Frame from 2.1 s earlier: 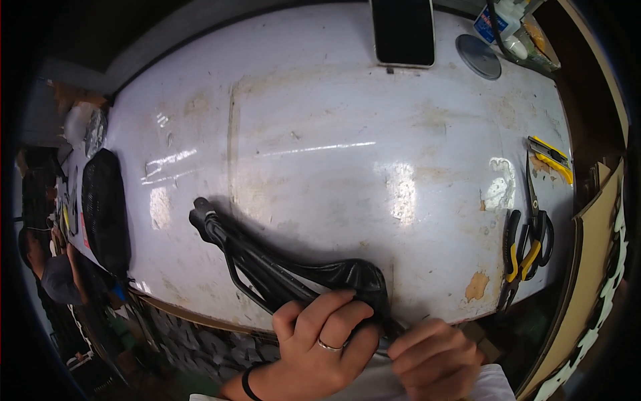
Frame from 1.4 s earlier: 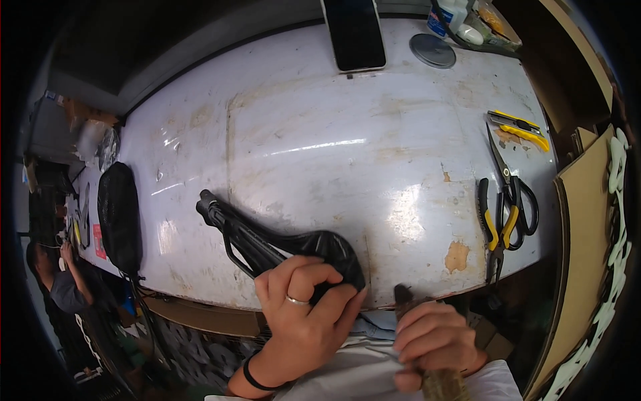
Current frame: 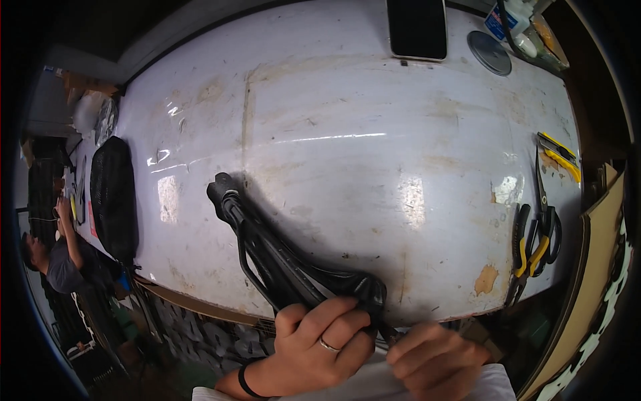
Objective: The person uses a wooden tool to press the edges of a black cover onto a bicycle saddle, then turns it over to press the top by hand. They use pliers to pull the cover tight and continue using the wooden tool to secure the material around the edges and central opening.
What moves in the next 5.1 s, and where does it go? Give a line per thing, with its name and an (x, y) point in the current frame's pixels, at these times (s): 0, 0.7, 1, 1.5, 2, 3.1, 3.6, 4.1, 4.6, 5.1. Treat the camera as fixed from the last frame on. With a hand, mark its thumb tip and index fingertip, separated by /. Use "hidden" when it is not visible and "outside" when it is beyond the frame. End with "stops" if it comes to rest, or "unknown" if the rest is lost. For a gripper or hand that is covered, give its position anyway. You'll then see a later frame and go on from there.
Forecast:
black bicycle saddle: (288, 273) (286, 272) (280, 274) (283, 270) (293, 263) (371, 245) (363, 247) (363, 257) (363, 238) (361, 245)
wooden-handled pressing tool: (426, 369) (423, 379) (410, 372) (428, 368) (438, 373) (395, 376) (379, 378) (391, 385) (412, 389) (382, 364)
left hand: (357, 338)/(360, 337) (365, 319)/(360, 322) (358, 323)/(355, 330) (363, 324)/(362, 330) (372, 328)/(361, 342) (343, 273)/(387, 255) (338, 268)/(376, 247) (351, 290)/(358, 259) (367, 325)/(345, 318) (368, 324)/(351, 318)
right hand: outside/(429, 391) outside/(420, 389) outside/(412, 396) outside/(438, 392) outside/(427, 382) (365, 399)/(380, 384) outside/(369, 386) outside/(380, 399) outside/(402, 380) (386, 325)/(387, 323)

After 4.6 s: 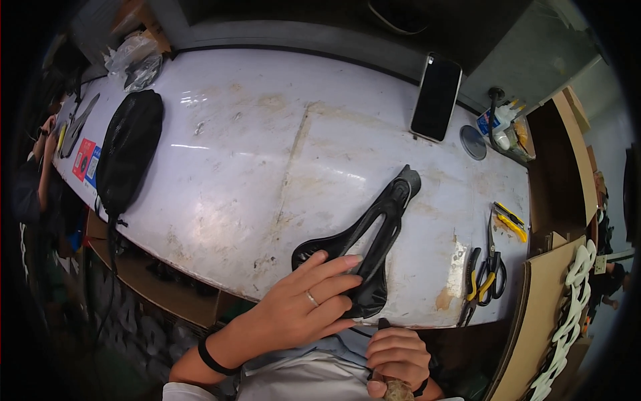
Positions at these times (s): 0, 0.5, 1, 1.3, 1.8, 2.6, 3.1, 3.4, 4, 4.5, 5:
wooden-handled pressing tool: (395, 373) (363, 356) (383, 357) (394, 360) (387, 360) (376, 372) (357, 368) (360, 369) (365, 364) (370, 364) (376, 378)
left hand: (351, 323)/(340, 309) (354, 319)/(346, 309) (354, 317)/(344, 311) (357, 318)/(355, 310) (356, 323)/(355, 317) (354, 318)/(361, 313) (351, 319)/(358, 316) (353, 312)/(361, 308) (352, 314)/(362, 309) (353, 314)/(361, 307) (369, 314)/(362, 309)
right hand: (371, 383)/(383, 368) (368, 324)/(376, 314) (372, 327)/(381, 313) (374, 327)/(388, 321) (374, 332)/(375, 318) (343, 397)/(360, 382) (323, 375)/(339, 370) (322, 376)/(337, 372) (328, 380)/(347, 371) (333, 380)/(349, 369) outside/(358, 388)

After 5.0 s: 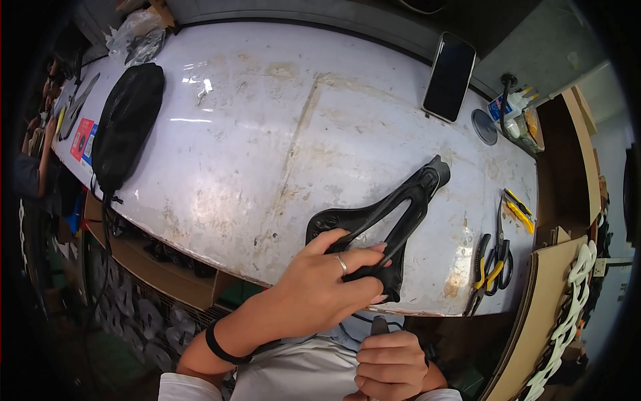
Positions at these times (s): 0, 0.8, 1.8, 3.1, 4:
black bicycle saddle: (379, 229) (380, 237) (379, 229) (390, 256) (393, 256)
wooden-handled pressing tool: (382, 368) (381, 363) (417, 365) (384, 359) (418, 358)
left hand: (375, 298)/(369, 293) (366, 304)/(361, 298) (384, 314)/(379, 300) (365, 313)/(356, 310) (364, 321)/(364, 311)
right hand: (346, 400)/(362, 379) (345, 380)/(360, 370) (388, 383)/(400, 354) (357, 382)/(372, 372) (393, 375)/(397, 363)

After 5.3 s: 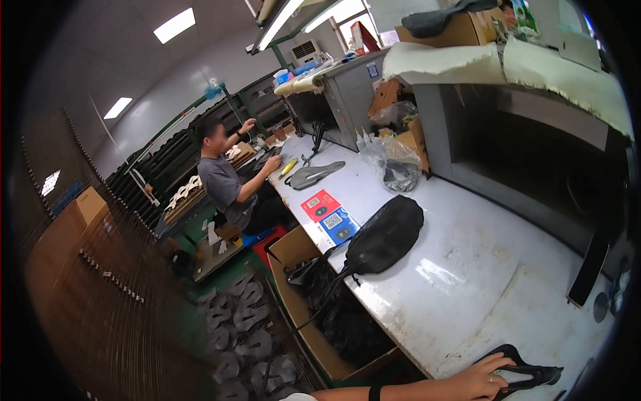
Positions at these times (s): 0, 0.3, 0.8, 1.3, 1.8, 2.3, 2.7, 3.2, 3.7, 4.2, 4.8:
black bicycle saddle: (516, 374) (514, 371) (519, 371) (529, 371) (527, 366) (524, 372) (512, 371) (513, 374) (512, 379) (503, 384) (501, 387)
left hand: outside outside/(477, 400) outside/(478, 397) (470, 393)/(467, 388) (466, 385)/(461, 381) (472, 395)/(468, 390) (471, 397)/(468, 392) (470, 400)/(467, 396) outside/(482, 397) outside outside

